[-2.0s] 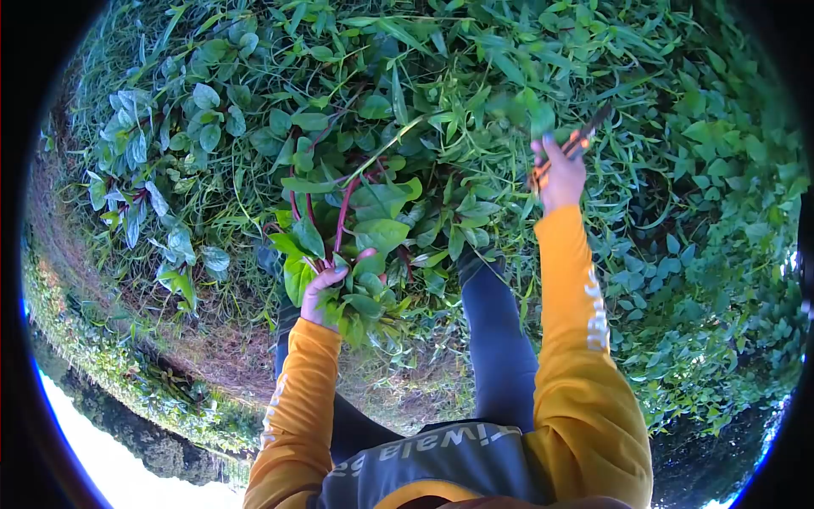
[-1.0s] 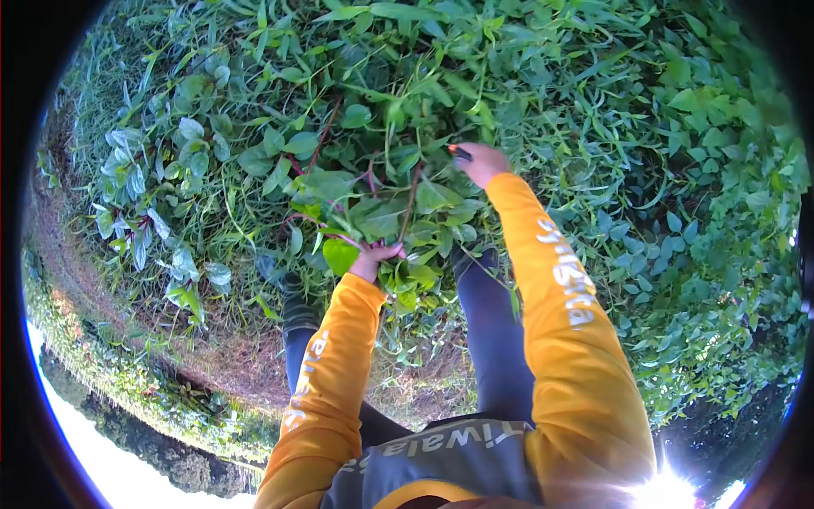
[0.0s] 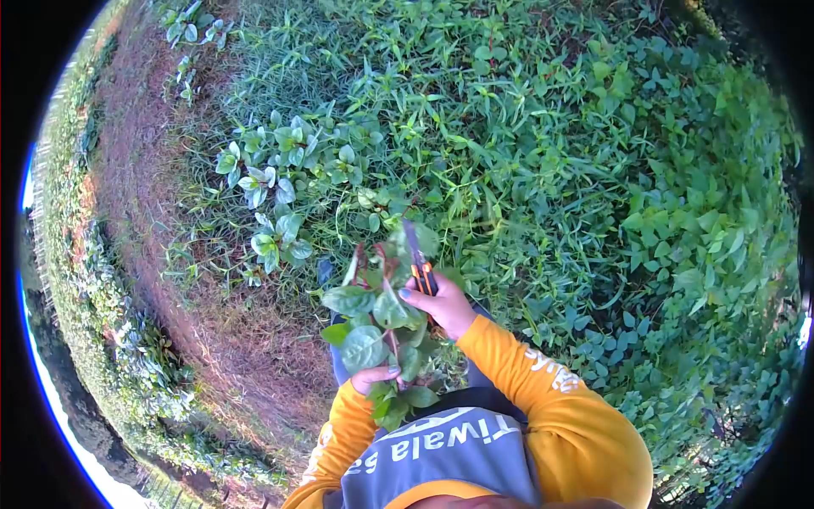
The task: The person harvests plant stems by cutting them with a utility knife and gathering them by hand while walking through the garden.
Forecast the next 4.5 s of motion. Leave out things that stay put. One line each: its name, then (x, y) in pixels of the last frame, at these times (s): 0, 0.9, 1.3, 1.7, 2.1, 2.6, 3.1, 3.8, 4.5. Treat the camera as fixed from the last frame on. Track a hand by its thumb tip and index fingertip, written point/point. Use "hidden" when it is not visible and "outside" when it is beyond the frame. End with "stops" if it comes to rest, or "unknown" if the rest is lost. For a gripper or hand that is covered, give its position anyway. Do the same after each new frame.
orange and black utility knife: (421, 270) (599, 284) (522, 72) (480, 27) (467, 97) (489, 130) (551, 115) (522, 120) (535, 170)
bunch of red-stemmed leafy spinach cuttings: (379, 331) (427, 102) (437, 104) (412, 95) (447, 88) (443, 107) (450, 105) (487, 118) (463, 124)
left hand: (387, 353)/(399, 345) (404, 94)/(420, 93) (433, 109)/(444, 116) (410, 99)/(421, 102) (452, 91)/(463, 102) (438, 106)/(449, 116) (437, 109)/(454, 113) (489, 122)/(499, 129) (484, 134)/(484, 138)
right hand: (407, 292)/(411, 285) (589, 284)/(592, 284) (522, 74)/(526, 72) (483, 34)/(486, 33) (465, 98)/(468, 93) (491, 132)/(495, 133) (550, 116)/(552, 113) (522, 123)/(524, 115) (534, 171)/(535, 169)

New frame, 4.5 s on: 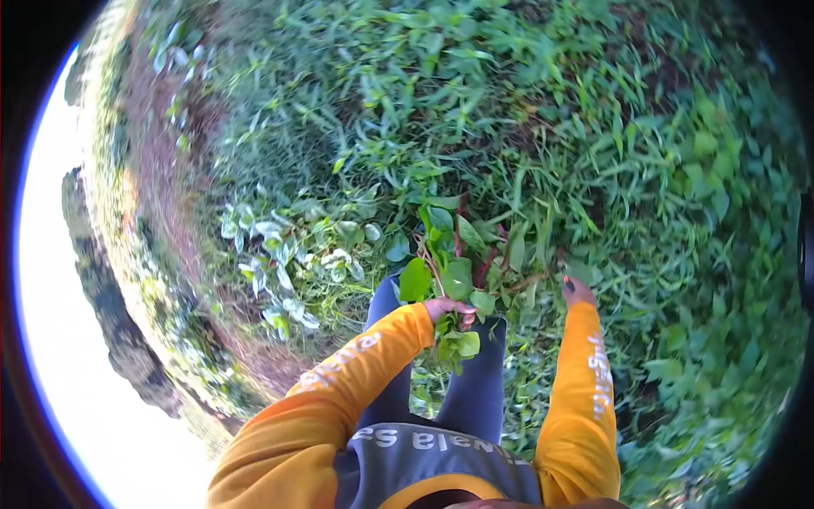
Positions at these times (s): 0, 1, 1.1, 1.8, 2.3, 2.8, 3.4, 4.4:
orange and black utility knife: (567, 282) (255, 317) (219, 326) (161, 294) (140, 280) (138, 270) (156, 370) (178, 393)
bunch of red-stemmed leafy spinach cuttings: (450, 282) (270, 376) (240, 373) (198, 465) (222, 446) (222, 472) (248, 480) (242, 480)
left hand: (473, 307)/(472, 310) (262, 394)/(279, 392) (230, 382)/(239, 375) (195, 467)/(188, 451) (225, 451)/(221, 446) (228, 482)/(226, 479) (256, 493)/(256, 488) (246, 487)/(245, 485)
right hand: (564, 287)/(570, 278) (263, 339)/(280, 322) (221, 340)/(234, 327) (276, 234)/(273, 226) (142, 286)/(137, 282) (140, 271)/(137, 266) (154, 373)/(152, 364) (178, 394)/(176, 391)

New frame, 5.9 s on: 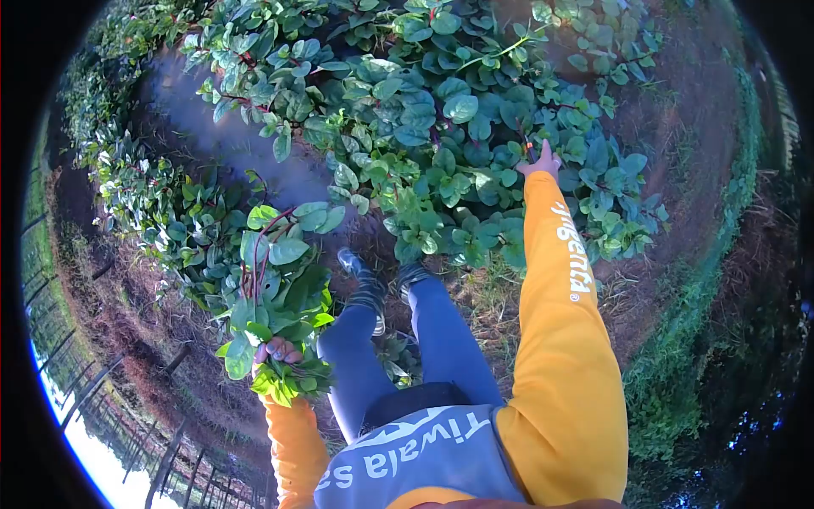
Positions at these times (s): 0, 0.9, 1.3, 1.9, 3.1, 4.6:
orange and black utility knife: (529, 149) (451, 203) (330, 158) (244, 183) (215, 189) (115, 165)
bunch of red-stemmed leafy spinach cuttings: (277, 305) (316, 238) (233, 264) (244, 273) (220, 266) (142, 218)
left hand: (260, 344)/(264, 348) (318, 252)/(325, 252) (240, 273)/(242, 275) (247, 270)/(249, 268) (211, 256)/(215, 246) (140, 217)/(143, 204)
right hand: (523, 162)/(538, 149) (443, 212)/(450, 205) (327, 171)/(333, 164) (249, 183)/(248, 177) (212, 189)/(216, 187) (119, 168)/(111, 158)

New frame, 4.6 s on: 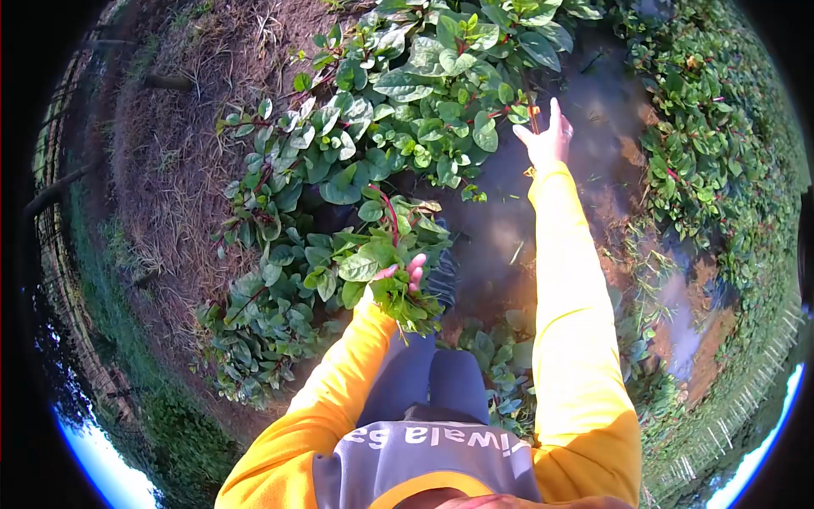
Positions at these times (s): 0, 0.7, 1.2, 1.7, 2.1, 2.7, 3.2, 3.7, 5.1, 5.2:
orange and black utility knife: (533, 117) (441, 166) (461, 133) (550, 147) (548, 125) (293, 187) (257, 225) (331, 232) (509, 158) (559, 153)
bunch of red-stemmed leafy spinach cuttings: (388, 258) (402, 213) (412, 207) (520, 197) (490, 216) (404, 276) (368, 300) (322, 235) (471, 209) (504, 196)
left hand: (391, 266)/(414, 255) (406, 204)/(419, 200) (427, 204)/(436, 194) (552, 216)/(558, 205) (527, 245)/(532, 236) (432, 286)/(441, 268) (374, 307)/(376, 292) (326, 231)/(337, 213) (498, 239)/(507, 235) (530, 219)/(540, 220)
right hand: (518, 133)/(553, 107) (442, 178)/(442, 164) (466, 133)/(466, 131) (540, 163)/(539, 157) (538, 142)/(540, 139) (297, 195)/(290, 182) (263, 223)/(256, 221) (337, 228)/(321, 225) (504, 172)/(507, 166) (553, 166)/(556, 163)

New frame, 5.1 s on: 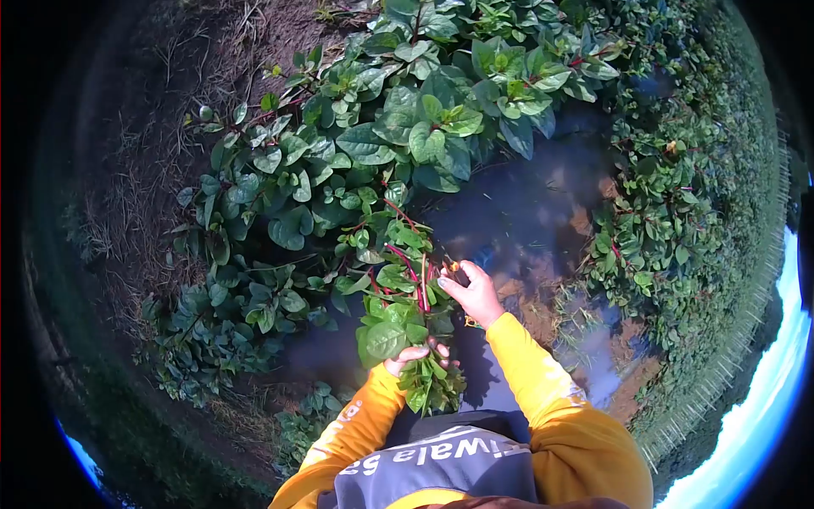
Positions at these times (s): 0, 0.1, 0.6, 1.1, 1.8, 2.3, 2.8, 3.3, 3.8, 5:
orange and black utility knife: (452, 267) (501, 263) (562, 318) (548, 349) (648, 289) (642, 250) (640, 259) (636, 260) (657, 151) (691, 150)
bunch of red-stemmed leafy spinach cuttings: (407, 318) (439, 310) (563, 262) (614, 225) (635, 186) (641, 214) (631, 222) (643, 214) (662, 177) (673, 134)
left hand: (425, 350)/(434, 345) (455, 336)/(465, 335) (565, 275)/(566, 278) (614, 231)/(612, 232) (637, 191)/(633, 196) (645, 222)/(637, 235) (632, 233)/(627, 238) (650, 235)/(643, 239) (666, 184)/(662, 188) (679, 144)/(677, 151)
right hand: (444, 281)/(449, 273) (491, 277)/(495, 272) (560, 329)/(561, 327) (546, 355)/(542, 358) (642, 282)/(643, 285) (641, 251)/(644, 251) (640, 258)/(639, 259) (635, 256)/(632, 258) (657, 157)/(659, 152) (693, 153)/(692, 153)

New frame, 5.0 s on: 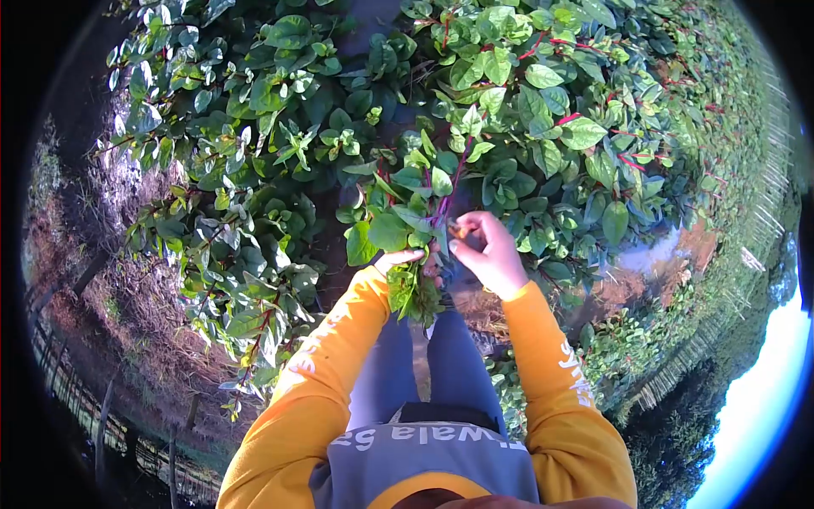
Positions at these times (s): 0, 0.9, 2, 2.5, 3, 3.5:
orange and black utility knife: (458, 230) (528, 165) (554, 79) (561, 121) (559, 148) (626, 150)
bunch of red-stemmed leafy spinach cuttings: (404, 235) (328, 279) (455, 90) (431, 75) outside hidden
left hand: (423, 252)/(436, 249) (344, 301)/(369, 288) (486, 100)/(500, 109) (465, 86)/(482, 92) outside unknown
right hand: (459, 244)/(466, 227) (512, 180)/(532, 165) (541, 88)/(549, 85) (561, 128)/(560, 117) (562, 164)/(563, 161) (623, 172)/(623, 173)

